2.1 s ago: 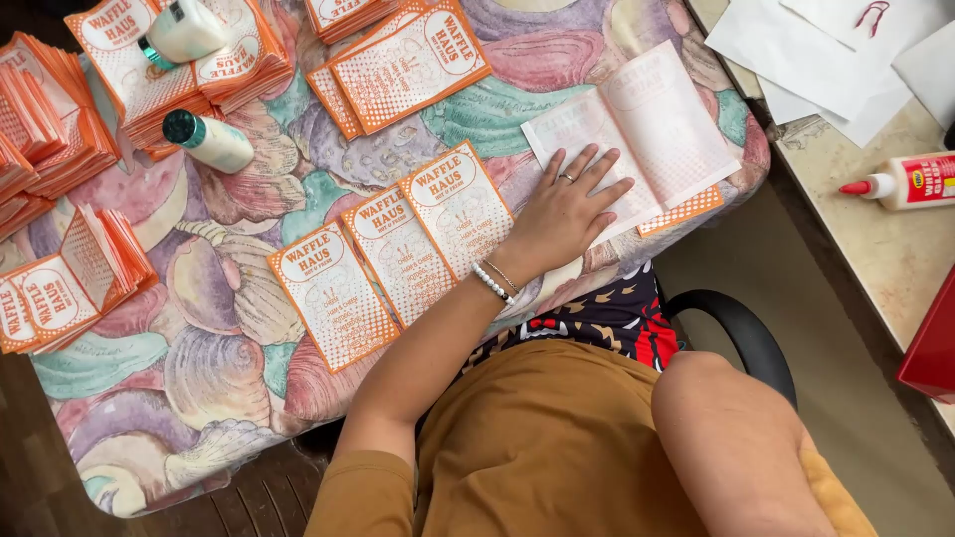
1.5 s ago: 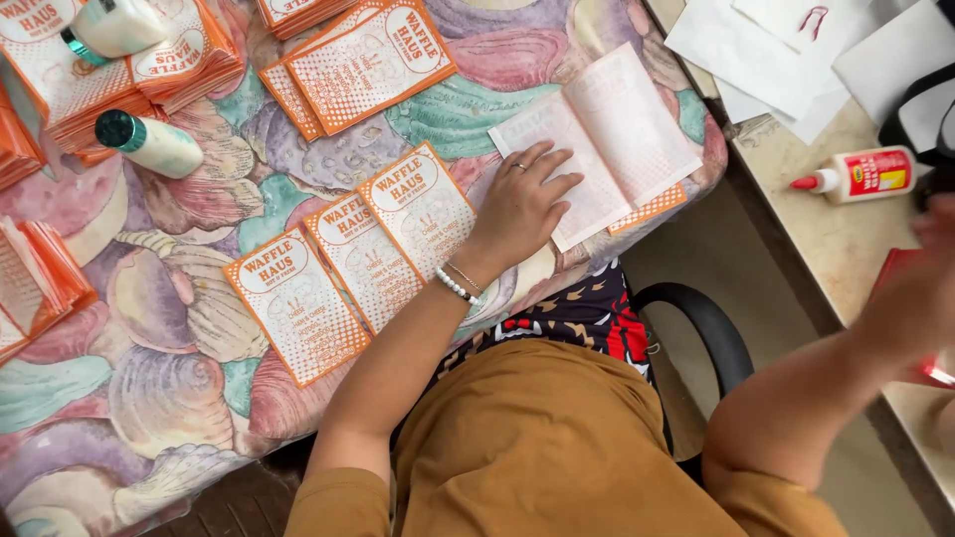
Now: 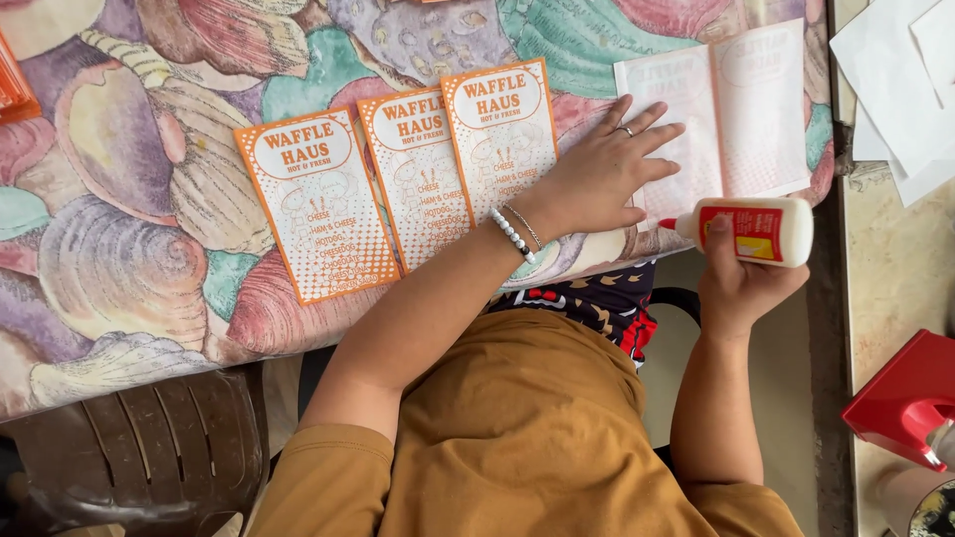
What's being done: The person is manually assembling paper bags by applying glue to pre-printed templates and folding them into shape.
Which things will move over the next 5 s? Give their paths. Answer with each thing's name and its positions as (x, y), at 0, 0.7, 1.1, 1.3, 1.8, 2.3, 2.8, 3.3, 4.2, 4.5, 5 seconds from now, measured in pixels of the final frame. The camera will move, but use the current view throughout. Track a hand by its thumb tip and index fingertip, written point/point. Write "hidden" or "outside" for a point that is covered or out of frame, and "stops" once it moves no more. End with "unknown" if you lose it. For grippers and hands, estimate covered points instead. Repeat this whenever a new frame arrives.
white glue bottle with red label: (746, 231) (715, 243) (729, 238) (775, 223) (795, 224) (786, 228) (796, 224) (771, 232) (806, 236) (812, 226) (848, 228)
left hand: (636, 214)/(676, 171) (634, 215)/(671, 172) (634, 215)/(672, 175) (632, 213)/(671, 179) (632, 214)/(671, 177) (631, 215)/(669, 180) (630, 215)/(669, 179) (632, 218)/(667, 180) (635, 213)/(654, 183) (635, 212)/(660, 182) (634, 215)/(662, 177)
right hand: (726, 214)/(731, 244) (700, 227)/(709, 247) (720, 224)/(752, 233) (768, 207)/(786, 203) (786, 206)/(795, 208) (779, 211)/(794, 210) (788, 208)/(801, 208) (760, 215)/(777, 216) (779, 221)/(793, 225) (785, 209)/(793, 214) (818, 211)/(835, 222)

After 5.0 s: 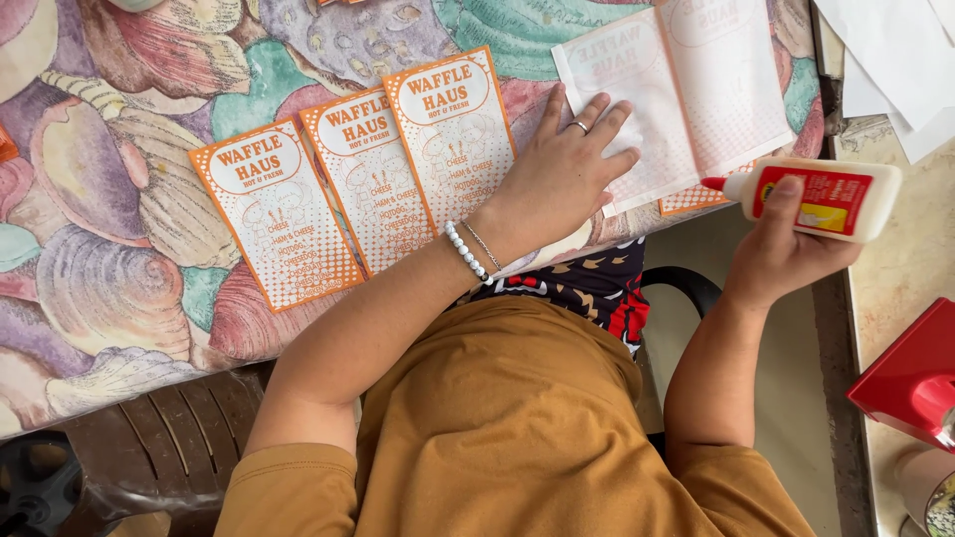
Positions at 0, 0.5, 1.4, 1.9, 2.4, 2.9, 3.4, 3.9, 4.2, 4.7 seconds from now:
white glue bottle with red label: (815, 198) (733, 205) (875, 198) (885, 228) (884, 234) (651, 196) (648, 193) (659, 193) (719, 181) (739, 181)
orange and white Waffle Haus paper bag template: (676, 97) (675, 95) (618, 84) (620, 82) (642, 66) stops
left hand: (604, 197)/(628, 155) (606, 199)/(630, 156) (587, 171)/(609, 154) (600, 145)/(616, 150) (606, 150)/(641, 121) (567, 175)/(588, 140) (568, 173)/(584, 143) (569, 177)/(583, 147) (569, 177)/(584, 145) (568, 178)/(576, 152)
right hand: (798, 179)/(819, 188) (713, 189)/(748, 179) (883, 183)/(883, 203) (894, 214)/(887, 236) (884, 221)/(884, 237) (610, 190)/(650, 179) (620, 172)/(647, 200) (631, 178)/(673, 204) (693, 163)/(736, 174) (716, 157)/(740, 171)

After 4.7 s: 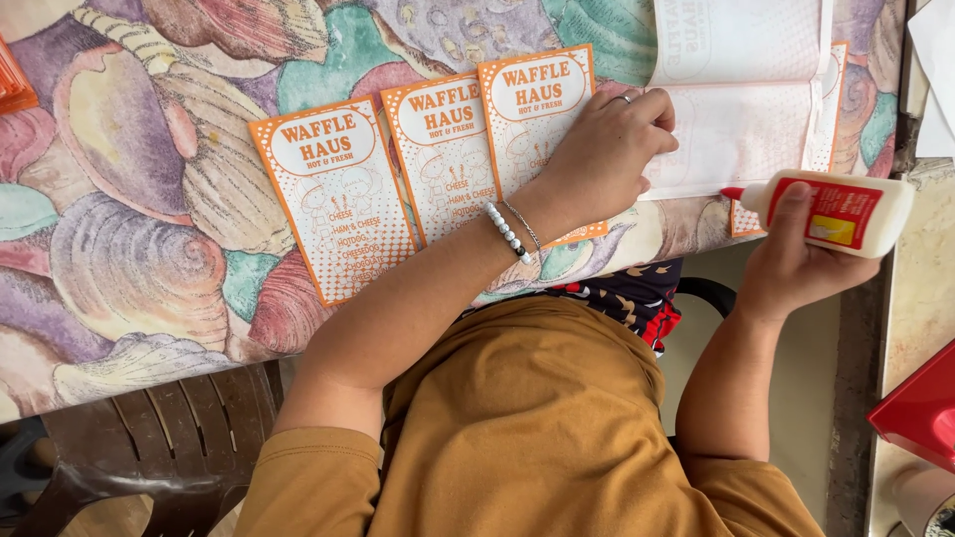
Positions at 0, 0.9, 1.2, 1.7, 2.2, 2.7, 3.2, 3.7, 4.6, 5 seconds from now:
white glue bottle with red label: (828, 212) (866, 210) (876, 208) (894, 206) (902, 227) (784, 214) (797, 217) (920, 225) outside outside
orange and white Waffle Haus paper bag template: (737, 84) (733, 84) (733, 83) (733, 84) (731, 85) (731, 84) (732, 86) (735, 82) (737, 90) (773, 99)
left hand: (640, 188)/(657, 163) (641, 188)/(658, 163) (638, 188)/(660, 160) (637, 187)/(658, 161) (636, 189)/(653, 165) (634, 185)/(649, 166) (635, 186)/(652, 164) (625, 176)/(656, 161) (667, 109)/(640, 5) (694, 81)/outside
right hand: (807, 185)/(829, 201) (849, 178)/(866, 192) (864, 181)/(895, 195) (887, 176)/(897, 196) (925, 209)/outside (757, 190)/(799, 202) (769, 198)/(825, 207) (947, 205)/(941, 221) outside outside

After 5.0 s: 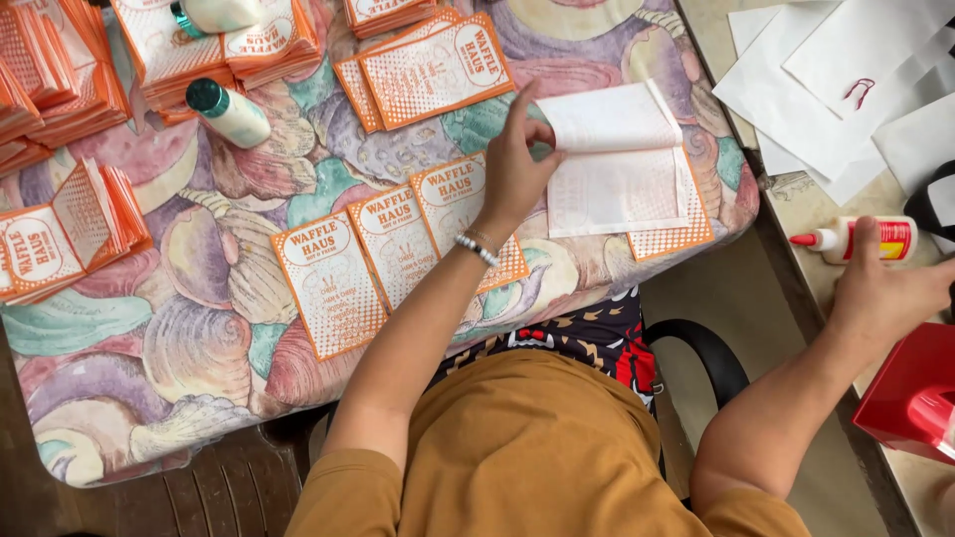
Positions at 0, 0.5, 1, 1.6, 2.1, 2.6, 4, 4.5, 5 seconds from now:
orange and white Waffle Haus paper bag template: (615, 154) (647, 200) (707, 232) (640, 286) (595, 308) (578, 305) (559, 286) (619, 288) (612, 281)
left hand: (563, 155)/(534, 81) (579, 216)/(628, 206) (627, 275)/(694, 271) (600, 261)/(593, 248) (550, 279)/(550, 265) (537, 283)/(537, 281) (463, 282)/(454, 258) (541, 275)/(532, 266) (515, 267)/(517, 263)
right hand: (872, 213)/outside (852, 240)/(886, 241) (796, 253)/(787, 234) (663, 304)/(730, 233) (631, 274)/(739, 213) (627, 287)/(727, 230) (610, 279)/(674, 199) (714, 307)/(804, 179) (711, 255)/(795, 203)

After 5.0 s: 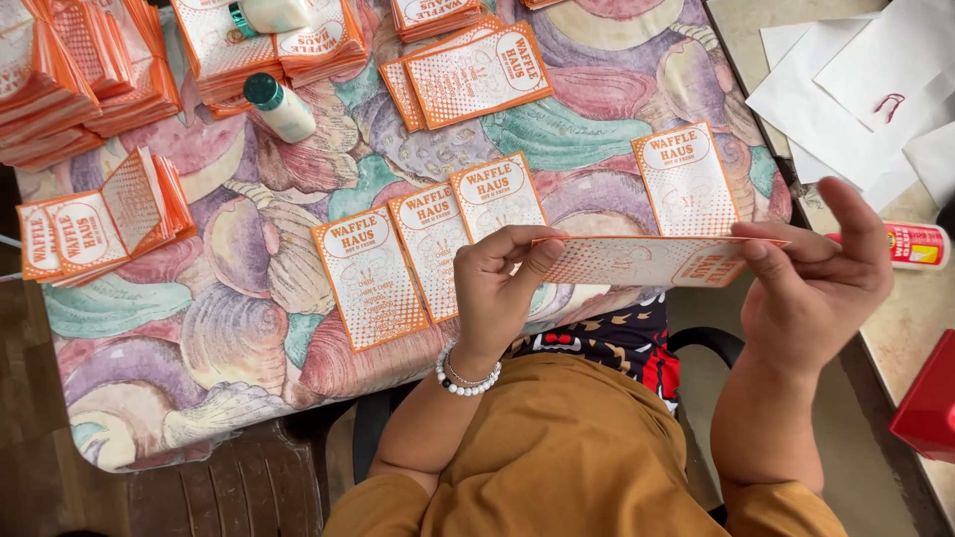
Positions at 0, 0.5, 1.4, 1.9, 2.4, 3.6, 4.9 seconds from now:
orange and white Waffle Haus paper bag template: (651, 261) (654, 275) (573, 227) (548, 210) (611, 188) (698, 145) (678, 144)
left hand: (558, 243)/(558, 241) (555, 242)/(561, 241) (517, 191)/(520, 192) (466, 171)/(471, 174) (512, 211)/(529, 211) (665, 153)/(654, 107) (534, 250)/(541, 237)
right hand: (749, 239)/(834, 188) (765, 232)/(853, 195) (711, 196)/(712, 197) (617, 188)/(611, 147) (635, 209)/(653, 175) (699, 154)/(738, 102) (605, 209)/(598, 193)

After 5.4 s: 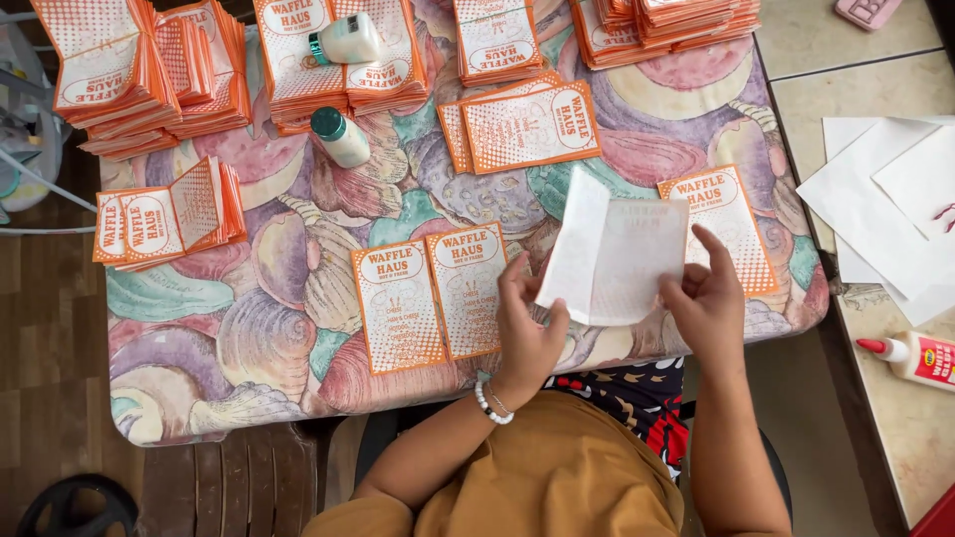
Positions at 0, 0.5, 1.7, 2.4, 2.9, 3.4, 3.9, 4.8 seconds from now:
white glue bottle with red label: (924, 358) (924, 358) (840, 370) (605, 329) (607, 329) (637, 325) (639, 322) (666, 322)
orange and white Waffle Haus paper bag template: (604, 257) (605, 253) (570, 243) (560, 240) (544, 237) (545, 238) (553, 239) (586, 250)
left hand: (557, 302)/(524, 256) (600, 283)/(627, 266) (547, 314)/(599, 281) (541, 320)/(601, 282) (539, 317)/(599, 281) (540, 319)/(602, 282) (538, 317)/(601, 281) (536, 325)/(597, 282)
right hand: (670, 286)/(696, 234) (762, 267)/(794, 232) (841, 361)/(863, 383) (595, 322)/(644, 320) (602, 320)/(642, 323) (634, 314)/(680, 322) (632, 304)/(674, 309) (651, 297)/(674, 321)

